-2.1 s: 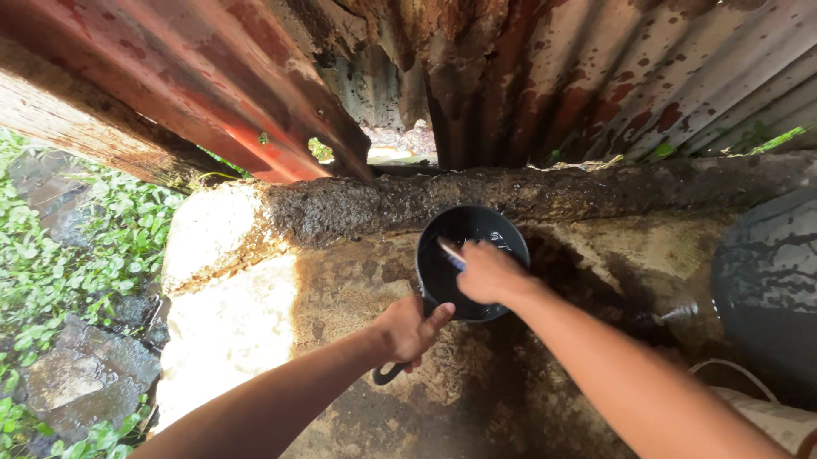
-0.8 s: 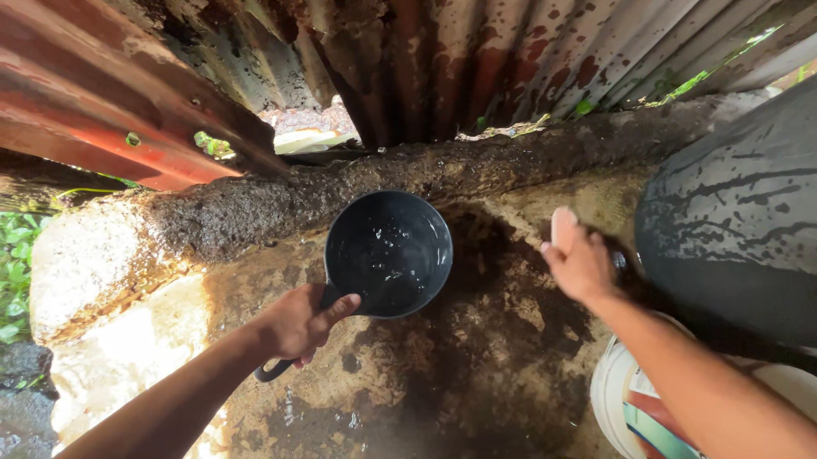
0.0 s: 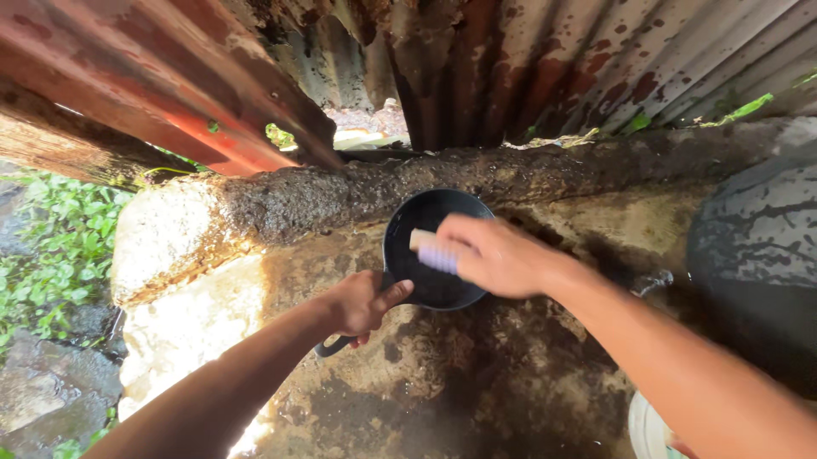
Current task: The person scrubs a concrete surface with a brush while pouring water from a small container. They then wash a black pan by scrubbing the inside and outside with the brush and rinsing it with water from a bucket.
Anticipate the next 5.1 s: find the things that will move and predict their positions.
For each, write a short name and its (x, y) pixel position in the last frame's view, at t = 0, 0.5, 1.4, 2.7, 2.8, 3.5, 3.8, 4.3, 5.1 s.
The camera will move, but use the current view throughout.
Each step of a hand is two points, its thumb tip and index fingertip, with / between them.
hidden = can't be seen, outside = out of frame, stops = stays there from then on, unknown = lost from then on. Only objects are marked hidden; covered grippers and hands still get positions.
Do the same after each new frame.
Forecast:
black plastic water dipper: (431, 258) (425, 260) (435, 256) (437, 253) (435, 254) (414, 302) (450, 356) (462, 382) (471, 392)
pink scrub brush: (440, 252) (459, 230) (610, 226) (531, 320) (478, 350) (588, 238) (469, 251) (553, 226) (519, 235)
left hand: (411, 282)/(382, 312) (410, 281)/(378, 312) (411, 283)/(389, 301) (410, 281)/(385, 299) (409, 280)/(384, 299) (355, 312)/(358, 325) (397, 358)/(388, 368) (415, 374)/(370, 386) (422, 379)/(393, 381)
right hand: (440, 257)/(448, 256) (469, 216)/(444, 225) (587, 242)/(611, 215) (516, 352)/(541, 310) (466, 392)/(486, 342) (573, 258)/(603, 229) (465, 264)/(488, 264) (528, 241)/(564, 224) (493, 250)/(534, 224)

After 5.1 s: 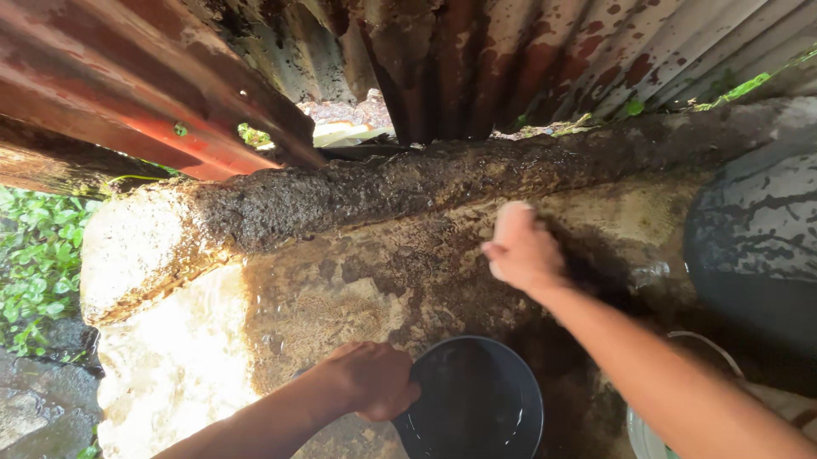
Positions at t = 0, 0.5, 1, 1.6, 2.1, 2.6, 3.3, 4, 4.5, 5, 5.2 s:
black plastic water dipper: (465, 402) (446, 413) stops
pink scrub brush: (512, 229) (338, 270) (404, 278) (158, 315) (331, 284) (99, 342) (123, 335) (213, 313) (346, 267) (115, 333) (215, 294)
left hand: (412, 391)/(383, 392) (376, 300)/(325, 258) (406, 300)/(398, 266) (175, 329)/(163, 307) (345, 309)/(334, 275) (135, 342)/(98, 328) (156, 340)/(141, 324) (245, 338)/(231, 311) (364, 293)/(350, 269) (147, 333)/(131, 319) (255, 322)/(236, 313)
right hand: (485, 247)/(527, 217) (399, 280)/(406, 276) (421, 338)/(425, 318) (431, 340)/(434, 331) (435, 348)/(441, 345) (435, 347)/(442, 348) (435, 348)/(445, 350) (436, 347)/(441, 345) stops

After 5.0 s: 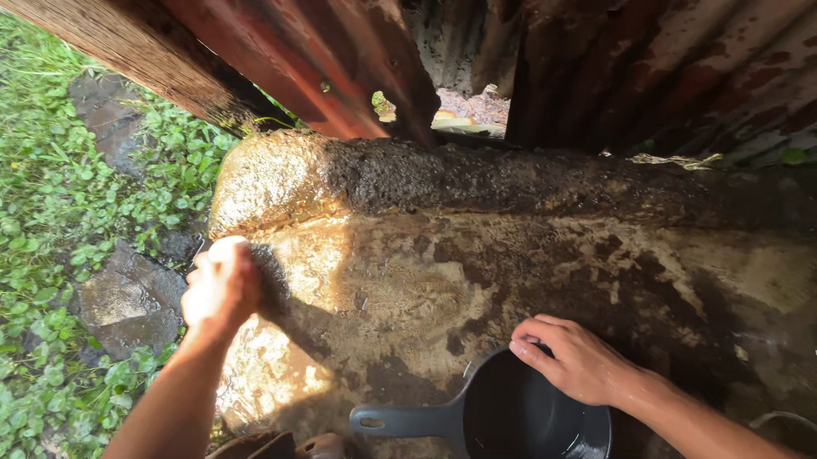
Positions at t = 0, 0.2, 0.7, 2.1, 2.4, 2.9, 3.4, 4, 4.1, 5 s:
pink scrub brush: (229, 256) (314, 244) (322, 240) (565, 389) (679, 235) (485, 295) (687, 256) (431, 274) (435, 266) (276, 240)
left hand: (253, 264)/(242, 248) (342, 279)/(327, 267) (347, 281)/(348, 256) (462, 380)/(468, 350) (433, 314)/(432, 254) (413, 325)/(419, 260) (412, 327)/(417, 262) (427, 297)/(410, 244) (427, 291)/(418, 238) (298, 257)/(282, 243)
right hand: (515, 345)/(516, 348) (514, 346)/(516, 346) (513, 348)/(515, 346) (562, 373)/(529, 366) (665, 228)/(672, 208) (483, 322)/(478, 275) (653, 260)/(715, 245) (485, 301)/(485, 276) (496, 318)/(498, 292) (499, 340)/(505, 347)

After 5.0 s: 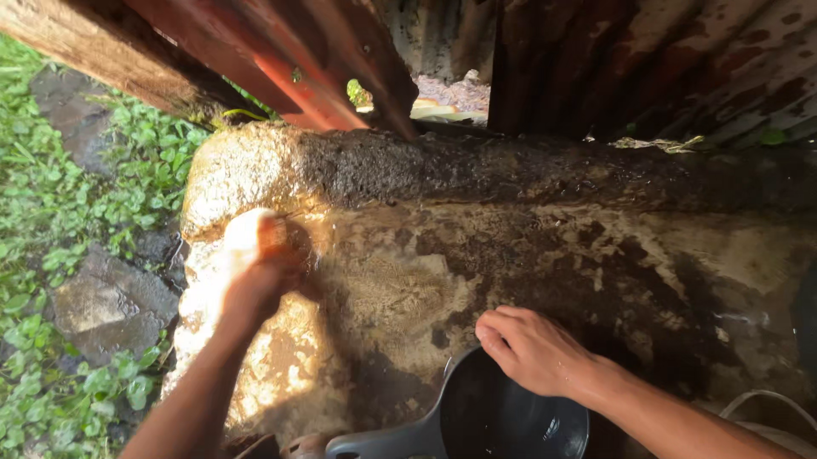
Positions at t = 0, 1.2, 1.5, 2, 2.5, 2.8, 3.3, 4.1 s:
pink scrub brush: (253, 237) (365, 232) (423, 251) (157, 295) (392, 241) (207, 271) (421, 277) (531, 357)
left hand: (276, 253)/(260, 240) (361, 255)/(340, 221) (416, 291)/(423, 245) (172, 291)/(151, 286) (387, 267)/(391, 246) (236, 275)/(215, 260) (404, 320)/(416, 285) (477, 395)/(436, 350)
right hand: (481, 333)/(489, 340) (475, 328)/(478, 328) (478, 326)/(482, 330) (474, 329)/(480, 334) (472, 328)/(477, 326) (467, 330)/(475, 329) (469, 332)/(476, 325) (537, 393)/(511, 355)

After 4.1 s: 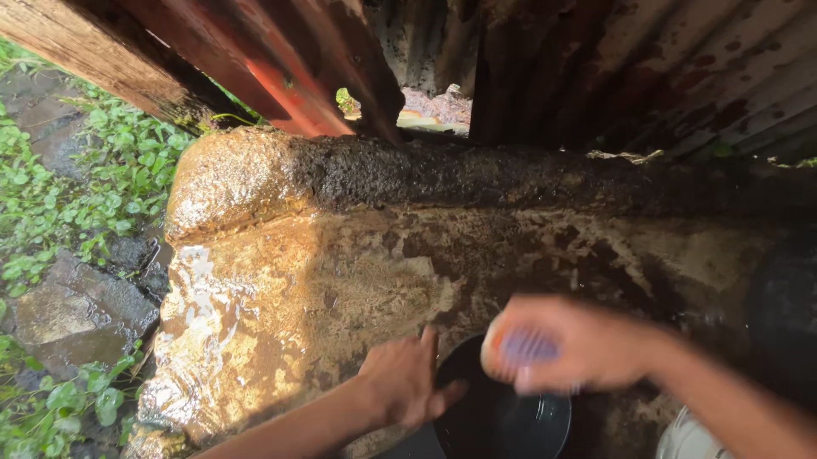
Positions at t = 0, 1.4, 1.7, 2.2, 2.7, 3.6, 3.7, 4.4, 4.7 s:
black plastic water dipper: (495, 411) (471, 244) (498, 245) (498, 245) (498, 245) (498, 245) (498, 245) (472, 246) (472, 240)
pink scrub brush: (517, 349) (461, 356) (614, 264) (441, 350) (679, 282) (531, 292) (529, 311) (569, 267) (563, 256)
left hand: (466, 390)/(425, 350) (440, 269)/(428, 184) (461, 319)/(473, 192) (459, 317)/(474, 188) (453, 318)/(443, 267) (513, 259)/(502, 260) (552, 274)/(573, 261) (395, 228)/(397, 181) (388, 228)/(398, 177)
right hand: (524, 383)/(499, 348) (466, 370)/(458, 324) (588, 277)/(619, 245) (440, 382)/(443, 321) (654, 291)/(693, 259) (541, 261)/(517, 271) (527, 257)/(506, 261) (569, 286)/(574, 285) (568, 292)/(584, 259)

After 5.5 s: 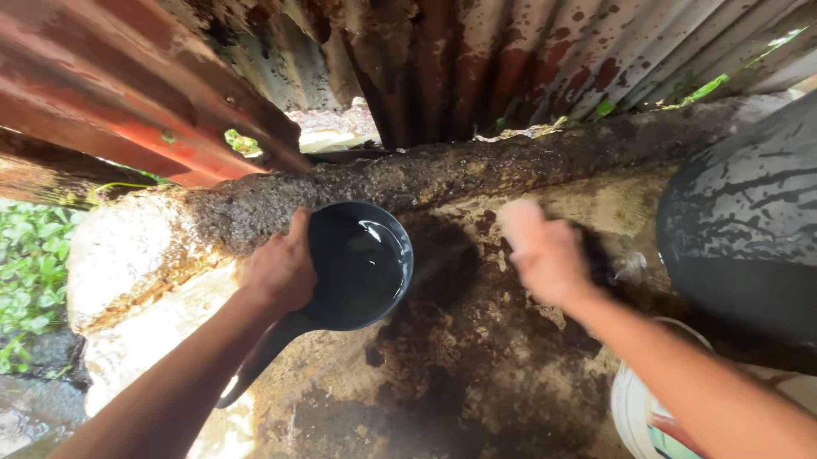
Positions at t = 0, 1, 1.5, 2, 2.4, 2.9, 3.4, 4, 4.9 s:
pink scrub brush: (522, 226) (591, 258) (573, 213) (419, 318) (583, 221) (399, 330) (482, 286) (533, 262) (522, 247)
right hand: (519, 258)/(528, 221) (572, 277)/(604, 251) (564, 235)/(581, 207) (429, 351)/(431, 327) (564, 239)/(584, 216) (425, 364)/(412, 336) (478, 329)/(496, 292) (516, 293)/(541, 247) (518, 278)/(533, 244)

